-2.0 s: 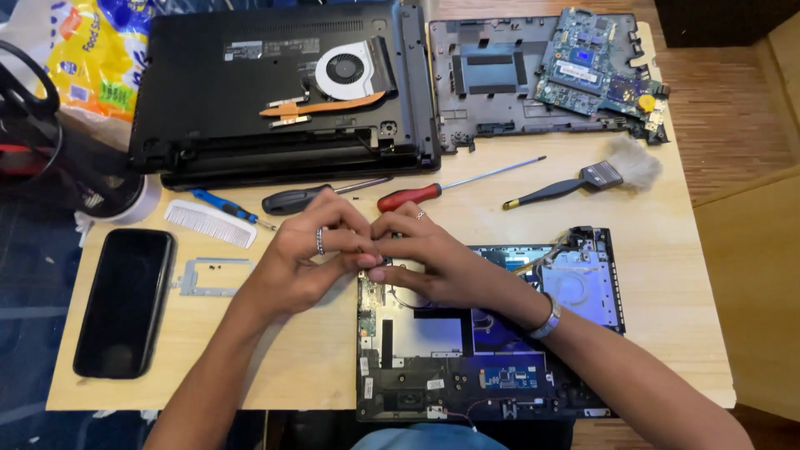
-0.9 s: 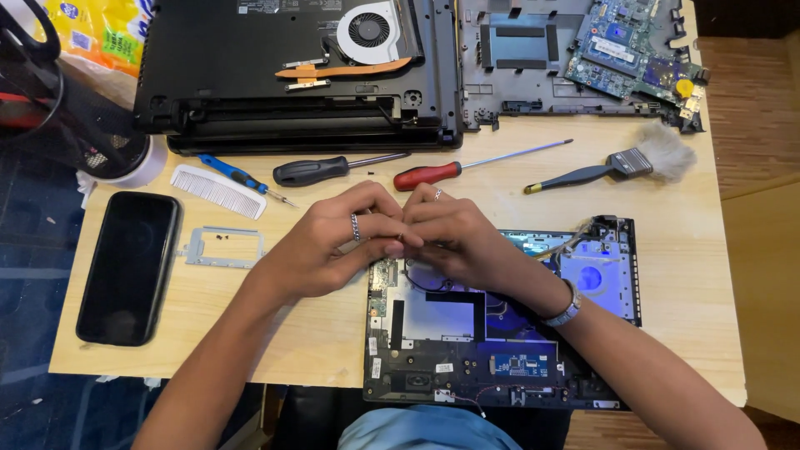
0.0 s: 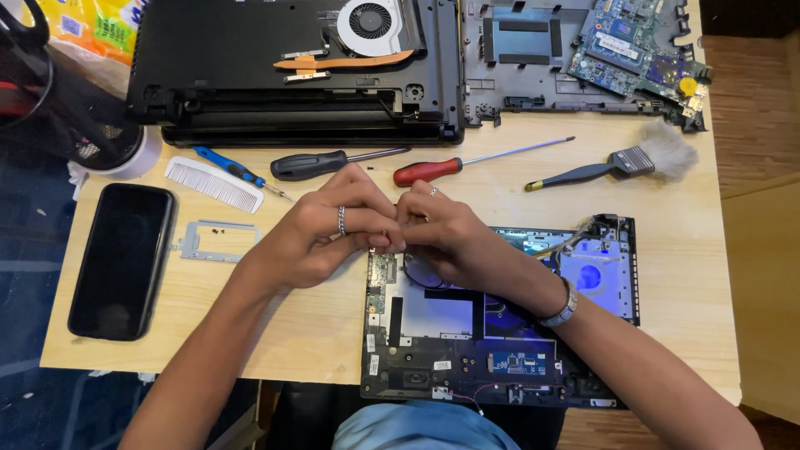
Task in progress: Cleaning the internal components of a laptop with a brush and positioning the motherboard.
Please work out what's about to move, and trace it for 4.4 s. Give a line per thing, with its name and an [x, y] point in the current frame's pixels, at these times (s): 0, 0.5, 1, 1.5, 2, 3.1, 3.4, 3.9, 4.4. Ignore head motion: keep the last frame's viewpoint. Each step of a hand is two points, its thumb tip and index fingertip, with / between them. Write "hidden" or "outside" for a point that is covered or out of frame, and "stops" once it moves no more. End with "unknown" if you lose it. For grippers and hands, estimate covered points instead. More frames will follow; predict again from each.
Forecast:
left hand: [389, 234]/[398, 243] [403, 239]/[411, 240] [397, 227]/[405, 229] [347, 160]/[355, 170] [349, 161]/[357, 173] [349, 163]/[353, 173] [351, 163]/[355, 172] stops
right hand: [398, 245]/[409, 257] [394, 242]/[398, 251] [389, 240]/[404, 245] [412, 232]/[391, 239] [410, 230]/[384, 227] [413, 226]/[384, 224] [411, 224]/[382, 220] [420, 228]/[388, 219] [418, 228]/[384, 219]

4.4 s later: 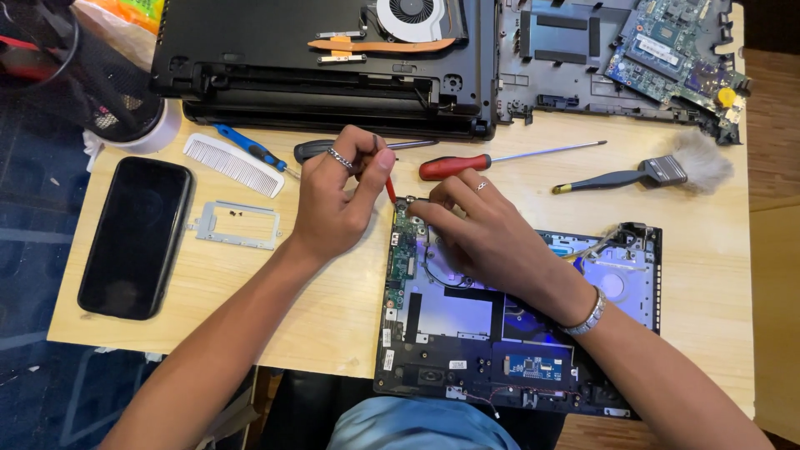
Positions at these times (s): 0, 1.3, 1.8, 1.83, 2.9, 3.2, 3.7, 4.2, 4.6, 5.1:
black-handled brush with fluffy white bristles: [642, 175] [642, 175] [642, 175] [642, 175] [642, 175] [642, 175] [631, 180] [632, 202] [454, 191] [464, 215]
small red precision screwdriver: [388, 183] [390, 199] [387, 197] [387, 197] [391, 200] [389, 202] [388, 199] [384, 201] [382, 199] [379, 194]
left hand: [387, 155]/[388, 162] [401, 222]/[396, 214] [396, 223]/[392, 210] [396, 223]/[392, 210] [393, 223]/[394, 214] [395, 225]/[394, 214] [385, 217]/[391, 207] [389, 214]/[391, 203] [388, 211]/[390, 201] [388, 205]/[387, 196]
right hand: [442, 223]/[410, 212] [437, 226]/[424, 233] [433, 229]/[427, 237] [433, 229]/[428, 237] [431, 224]/[429, 237] [436, 229]/[429, 240] [633, 211]/[611, 157] [635, 205]/[629, 179] [458, 199]/[455, 180] [472, 228]/[458, 204]

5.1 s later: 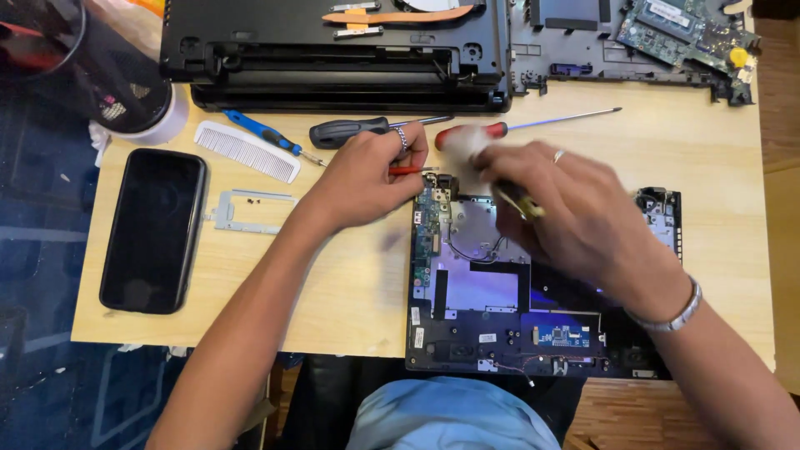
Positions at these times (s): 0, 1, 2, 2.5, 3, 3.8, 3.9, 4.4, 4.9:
black-handled brush with fluffy white bristles: [496, 181] [467, 274] [488, 216] [534, 210] [690, 108] [658, 123] [656, 129] [667, 133] [670, 138]
right hand: [503, 195]/[492, 169] [469, 288]/[449, 278] [496, 232]/[481, 210] [540, 227]/[531, 205] [653, 118]/[721, 94] [571, 152]/[607, 103] [576, 147]/[597, 104] [599, 131]/[615, 109] [599, 135]/[617, 120]

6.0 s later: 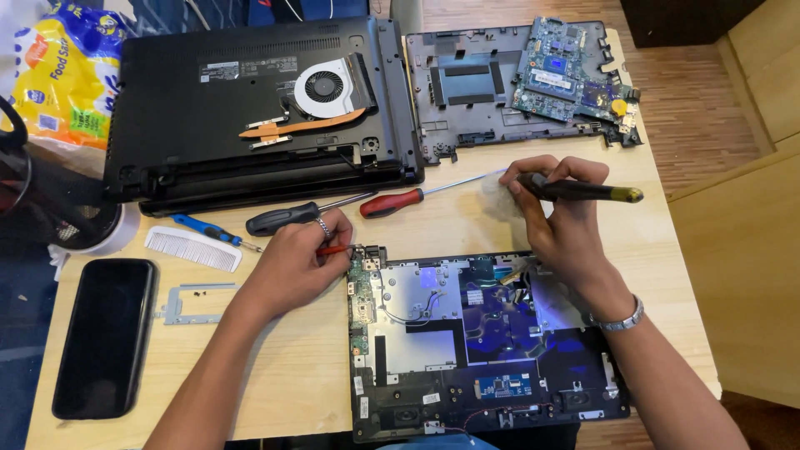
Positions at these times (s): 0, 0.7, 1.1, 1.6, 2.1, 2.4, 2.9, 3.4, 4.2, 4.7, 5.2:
black-handled brush with fluffy white bristles: [552, 190] [562, 201] [462, 300] [394, 365] [381, 388] [383, 362] [374, 318] [369, 370] [403, 378] [426, 413] [532, 326]
left hand: [347, 261]/[342, 247] [348, 259]/[344, 248] [348, 254]/[342, 243] [355, 253]/[344, 242] [353, 253]/[343, 241] [350, 252]/[341, 242] [342, 239]/[341, 234] stops
right hand: [517, 182]/[549, 182] [487, 193]/[507, 181] [419, 317]/[423, 295] [358, 332]/[359, 330] [357, 406]/[349, 403] [358, 346]/[352, 350] [358, 282]/[350, 283] [340, 332]/[340, 337] [367, 362]/[369, 364] [374, 408]/[383, 416] [482, 322]/[480, 323]

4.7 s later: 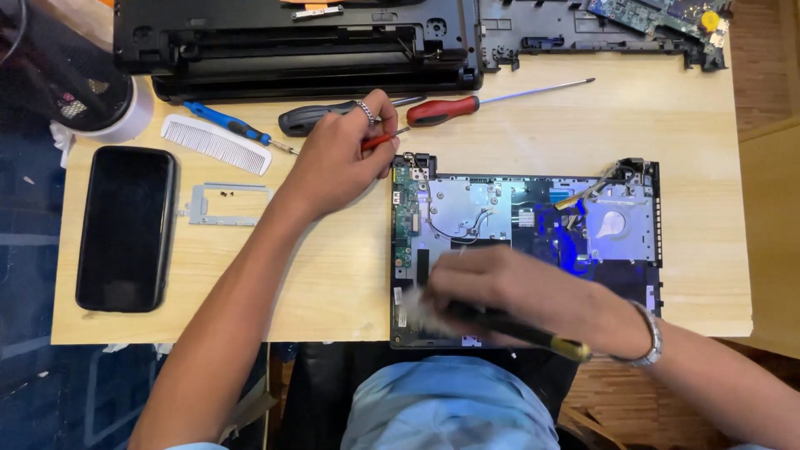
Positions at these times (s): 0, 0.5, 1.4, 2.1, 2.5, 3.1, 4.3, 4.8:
black-handled brush with fluffy white bristles: [485, 321] [607, 241] [544, 248] [537, 251] [556, 242] [550, 246] [549, 247] [592, 225]
right hand: [430, 313]/[436, 322] [545, 237]/[548, 236] [508, 202]/[500, 194] [502, 204]/[492, 193] [511, 201]/[500, 184] [511, 203]/[498, 189] [521, 191]/[493, 191] [529, 198]/[525, 165]

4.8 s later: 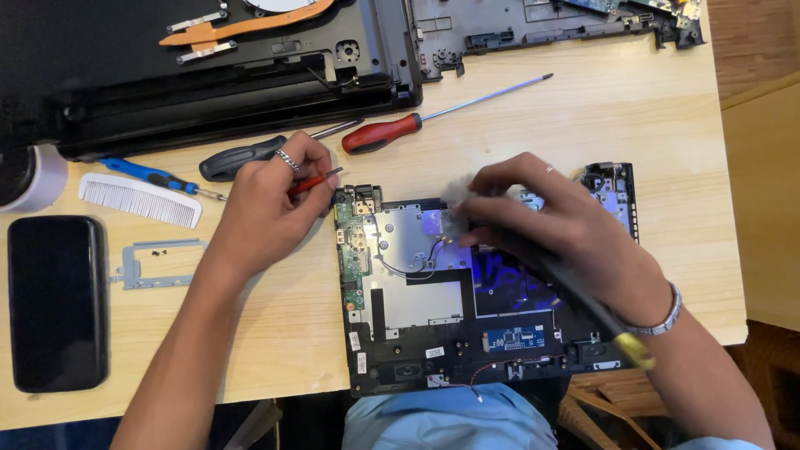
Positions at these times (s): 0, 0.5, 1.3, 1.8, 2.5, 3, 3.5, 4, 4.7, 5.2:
black-handled brush with fluffy white bristles: [544, 265] [458, 269] [548, 207] [534, 389] [517, 399] [457, 420] [431, 406] [408, 402] [632, 353] [705, 327]
right hand: [474, 235]/[465, 201] [424, 262]/[382, 247] [541, 230]/[541, 219] [490, 393]/[516, 381] [497, 324]/[454, 315] [421, 362]/[388, 361] [386, 376]/[355, 375] [412, 375]/[411, 375] [653, 349]/[606, 301] [688, 271]/[674, 261]

